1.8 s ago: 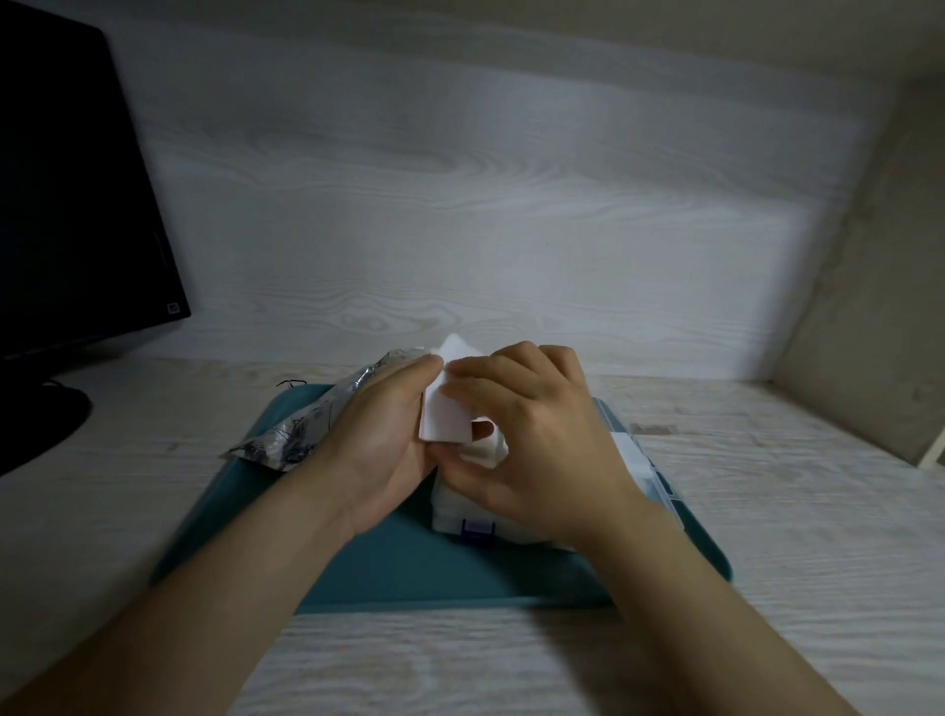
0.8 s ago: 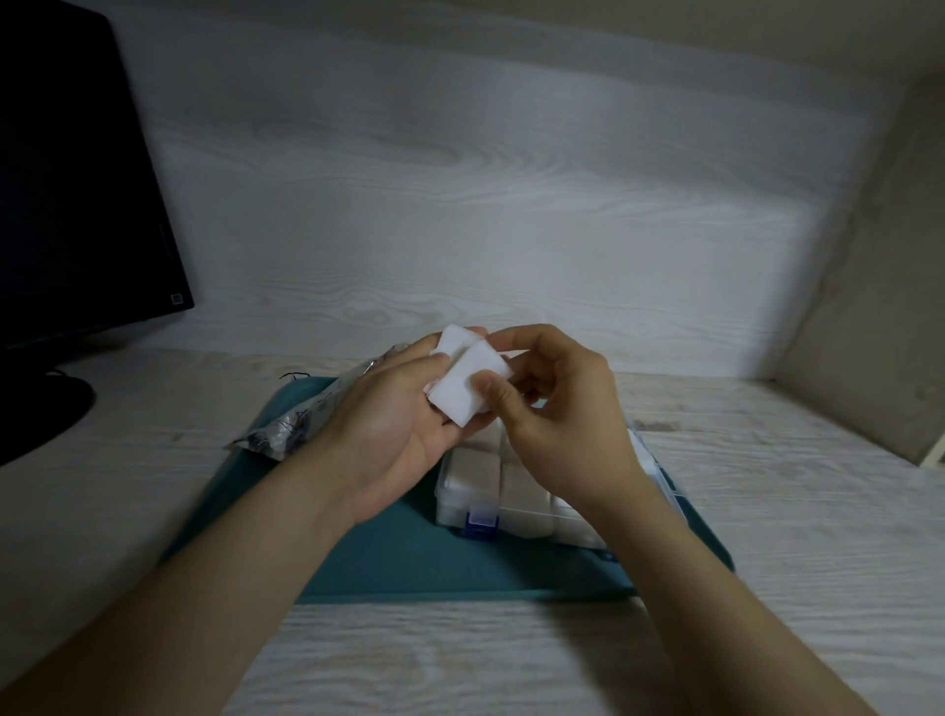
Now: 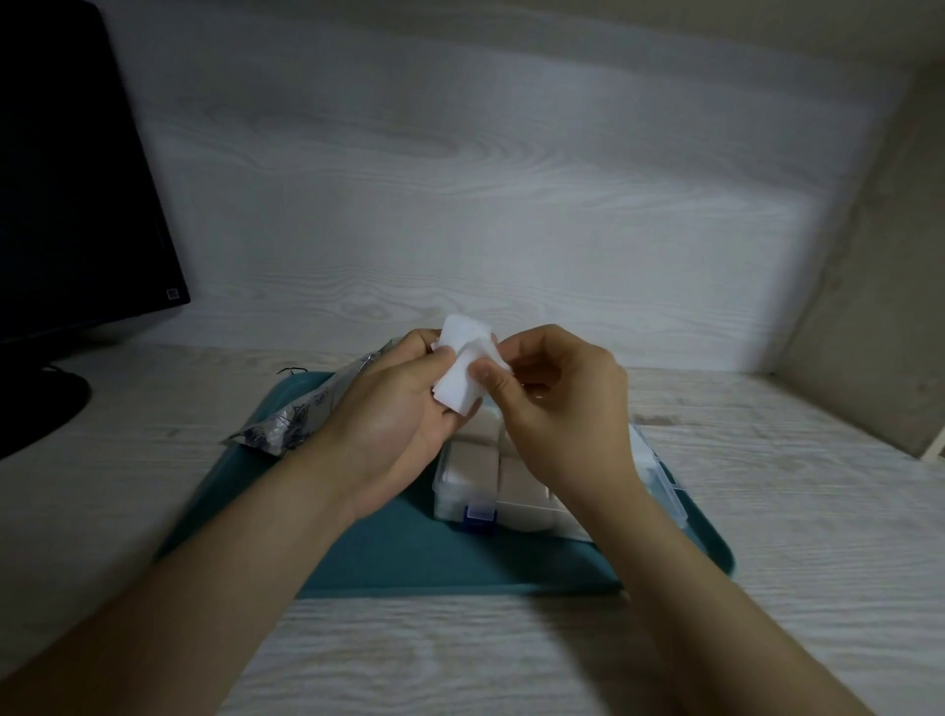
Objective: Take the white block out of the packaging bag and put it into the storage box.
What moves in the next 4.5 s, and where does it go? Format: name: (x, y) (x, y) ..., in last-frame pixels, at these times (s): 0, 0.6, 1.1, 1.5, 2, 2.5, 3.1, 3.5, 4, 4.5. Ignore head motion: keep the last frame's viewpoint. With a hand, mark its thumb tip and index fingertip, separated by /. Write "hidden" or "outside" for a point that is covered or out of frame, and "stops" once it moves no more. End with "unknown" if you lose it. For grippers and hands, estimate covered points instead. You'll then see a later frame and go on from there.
small stack of white square pads: (464, 363) (485, 371) (481, 367) (478, 358) (474, 370) (473, 381) (579, 430) (609, 441) (594, 445) (577, 430)
thin white square pad: hidden hidden hidden hidden hidden (542, 365) (635, 482) (642, 487) (638, 487) hidden
left hand: (451, 350)/(479, 340) (455, 355)/(488, 339) (466, 361)/(504, 349) (459, 364)/(499, 356) (458, 373)/(473, 346) (456, 385)/(459, 366) (570, 475)/(592, 438) (596, 512)/(634, 446) (591, 508)/(623, 446) (558, 453)/(595, 434)
right hand: (485, 363)/(497, 357) (495, 361)/(500, 334) (493, 360)/(498, 345) (477, 386)/(486, 342) (506, 355)/(505, 339) (557, 362)/(540, 322) (648, 453)/(639, 454) (634, 475)/(635, 499) (634, 470)/(627, 491) (618, 450)/(602, 444)

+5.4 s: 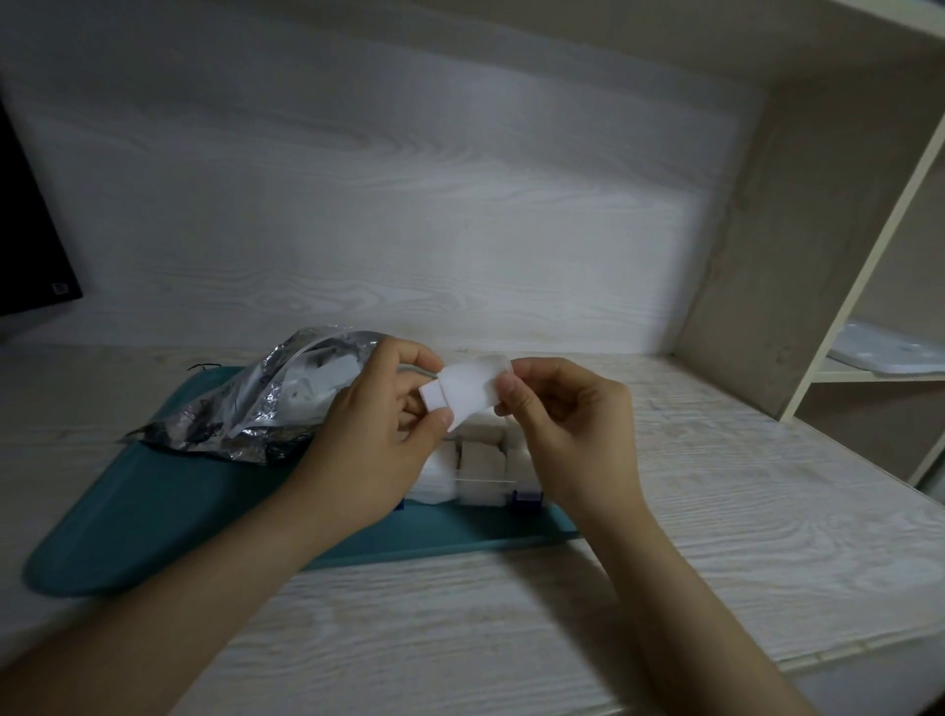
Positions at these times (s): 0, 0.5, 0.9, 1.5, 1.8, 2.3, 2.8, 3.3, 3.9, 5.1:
small stack of white square pads: (465, 390) (476, 382) (469, 394) (467, 391) (463, 396) (477, 387) (474, 384) (462, 373) (487, 393) (479, 445)
left hand: (445, 417)/(435, 375) (441, 414)/(456, 368) (454, 432)/(463, 369) (473, 423)/(471, 366) (445, 407)/(464, 366) (441, 397)/(451, 380) (439, 394)/(449, 386) (425, 386)/(431, 380) (452, 415)/(473, 370) (441, 448)/(468, 450)
right hand: (506, 384)/(504, 377) (519, 378)/(509, 375) (502, 389)/(504, 379) (495, 394)/(490, 378) (489, 396)/(492, 359) (476, 411)/(485, 355) (468, 416)/(479, 358) (521, 390)/(524, 343) (500, 390)/(505, 360) (483, 433)/(484, 442)

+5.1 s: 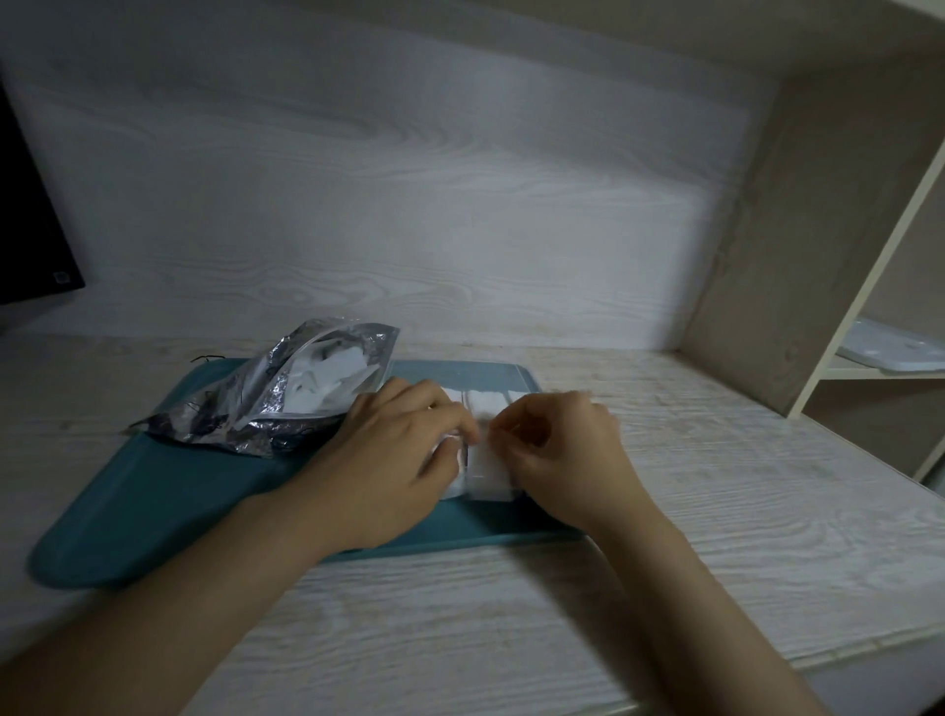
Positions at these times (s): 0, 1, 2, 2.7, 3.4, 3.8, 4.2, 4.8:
silver foil packaging bag: (283, 390) (288, 381) (273, 376) (266, 361) (269, 372) (279, 386) (193, 386) (193, 386)
thick bunch of white square pads: hidden hidden hidden (292, 360) (304, 370) (327, 341) (366, 314) (373, 336)
left hand: (451, 441)/(478, 444) (289, 336)/(284, 355) (232, 328)/(234, 371) (220, 320)/(239, 361) (269, 320)/(286, 327) (283, 323)/(287, 321) (287, 303)/(298, 302) (359, 328)/(379, 320)
right hand: (493, 427)/(493, 436) (354, 385)/(324, 369) (333, 369)/(324, 368) (296, 377)/(292, 380) (299, 377)/(291, 345) (339, 345)/(329, 333) (350, 314)/(368, 309) (382, 339)/(380, 332)

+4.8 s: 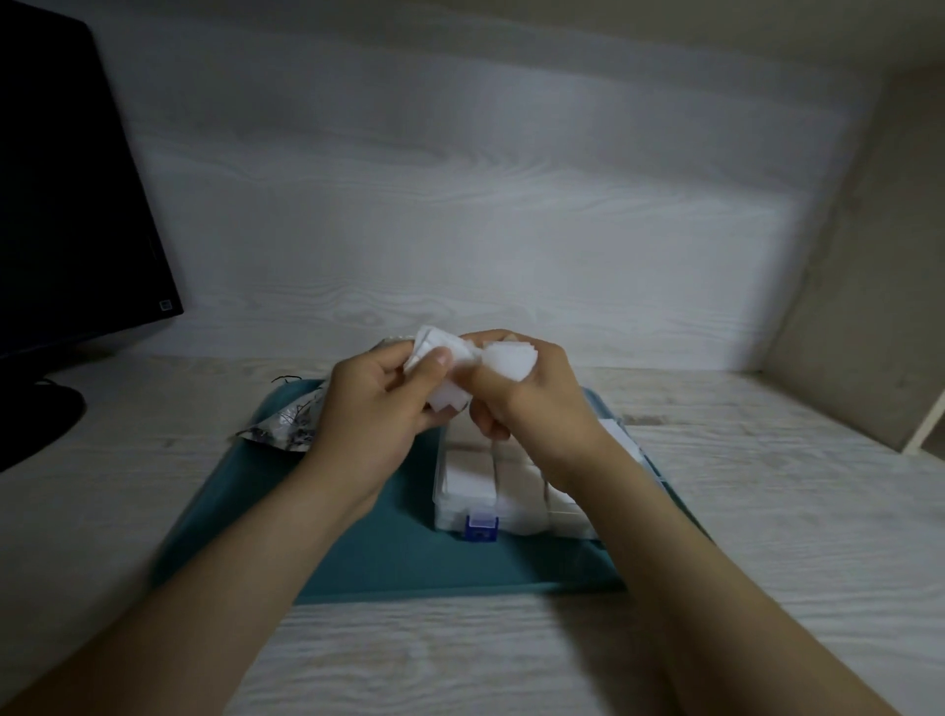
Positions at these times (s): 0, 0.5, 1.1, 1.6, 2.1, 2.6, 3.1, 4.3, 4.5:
thick bunch of white square pads: (450, 365) (427, 362) (429, 365) (461, 360) (437, 363) (458, 380) (454, 372) (434, 369) (432, 369)
left hand: (437, 357)/(457, 349) (416, 349)/(439, 346) (415, 356)/(420, 324) (459, 360)/(464, 357) (426, 355)/(433, 353) (451, 370)/(460, 355) (445, 366)/(459, 356) (412, 356)/(429, 361) (409, 354)/(423, 359)
right hand: (460, 368)/(458, 360) (516, 355)/(487, 343) (495, 332)/(484, 320) (483, 323)/(487, 330) (515, 324)/(490, 328) (472, 339)/(478, 350) (467, 338)/(475, 369) (528, 350)/(518, 334) (491, 333)/(476, 322)

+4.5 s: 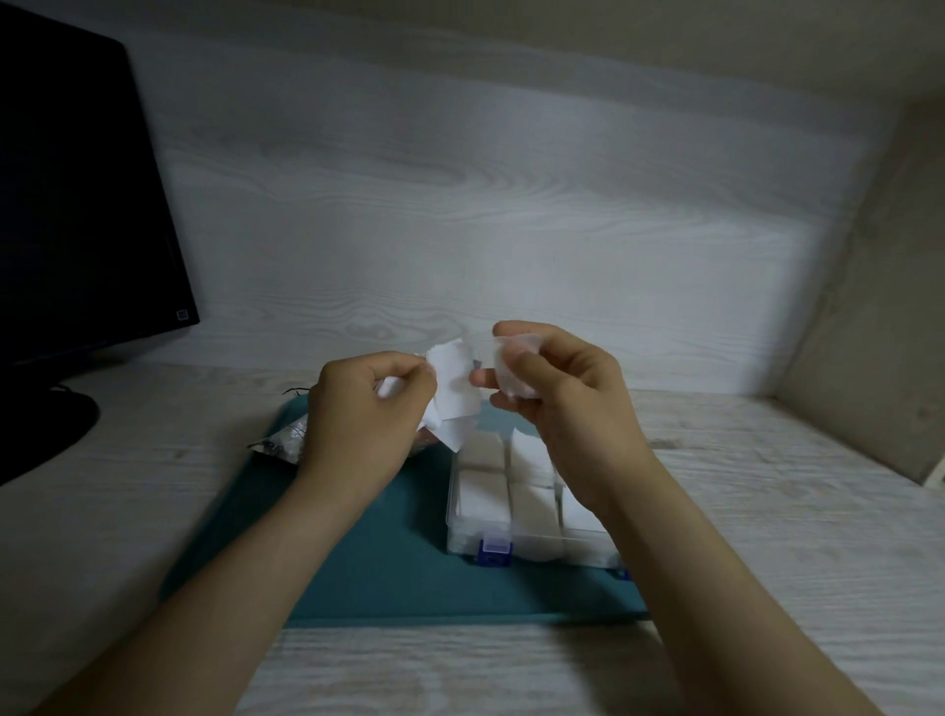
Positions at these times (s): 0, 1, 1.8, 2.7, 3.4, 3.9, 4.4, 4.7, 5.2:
thick bunch of white square pads: (449, 388) (471, 395) (471, 402) (444, 415) (436, 423) (459, 427) (472, 407) (496, 418) (515, 439)
thin white square pad: hidden hidden hidden hidden hidden hidden (552, 452) (591, 485) (589, 517)
left hand: (425, 372)/(440, 378) (453, 377)/(469, 383) (462, 359)/(495, 376) (426, 334)/(483, 375) (443, 339)/(502, 387) (459, 350)/(486, 385) (471, 412)/(488, 382) (505, 448)/(515, 398) (523, 470)/(538, 419)
right hand: (509, 354)/(494, 342) (481, 379)/(498, 395) (479, 367)/(488, 372) (414, 471)/(451, 405) (425, 462)/(459, 448) (471, 400)/(474, 373) (563, 427)/(554, 414) (598, 452)/(593, 447) (592, 493)/(588, 472)

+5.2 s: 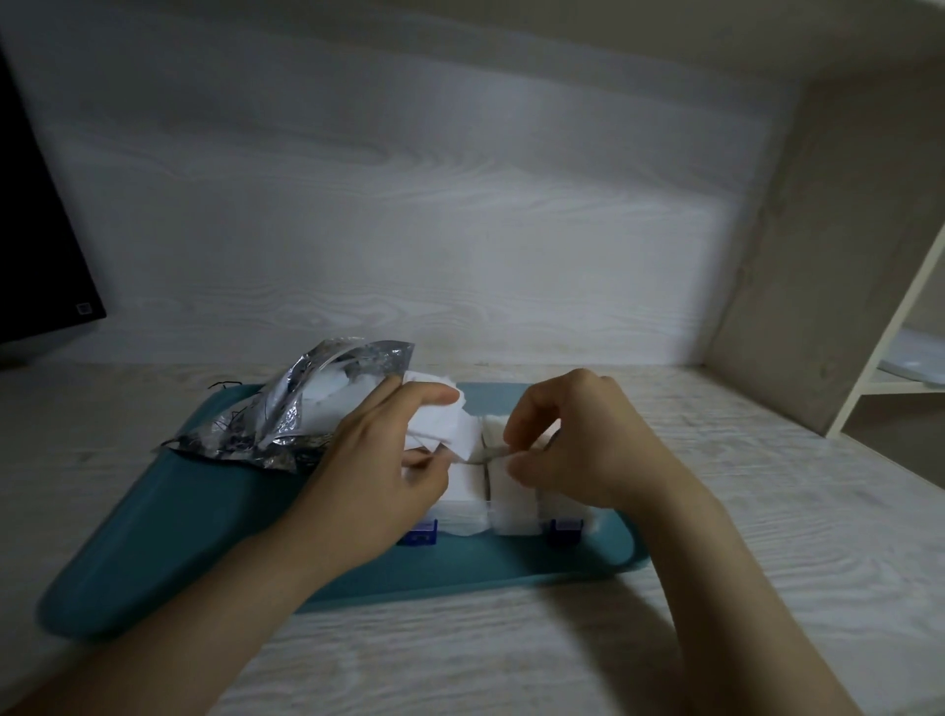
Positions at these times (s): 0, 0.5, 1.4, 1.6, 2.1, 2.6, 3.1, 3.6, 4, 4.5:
thick bunch of white square pads: (439, 416) (435, 407) (404, 388) (404, 389) (405, 397) (415, 399) (412, 408) (391, 386) (418, 388) (417, 386)
left hand: (448, 447)/(460, 396) (428, 413)/(449, 381) (405, 422)/(408, 353) (404, 422)/(408, 356) (401, 431)/(409, 357) (399, 429)/(404, 353) (399, 405)/(413, 359) (384, 384)/(405, 358) (391, 377)/(419, 359) (393, 373)/(418, 361)
right hand: (519, 464)/(513, 444) (473, 412)/(477, 370) (438, 371)/(431, 367) (440, 379)/(430, 374) (431, 390)/(419, 374) (420, 419)/(418, 383) (422, 393)/(407, 376) (470, 376)/(468, 379) (439, 392)/(444, 377) (441, 384)/(446, 379)

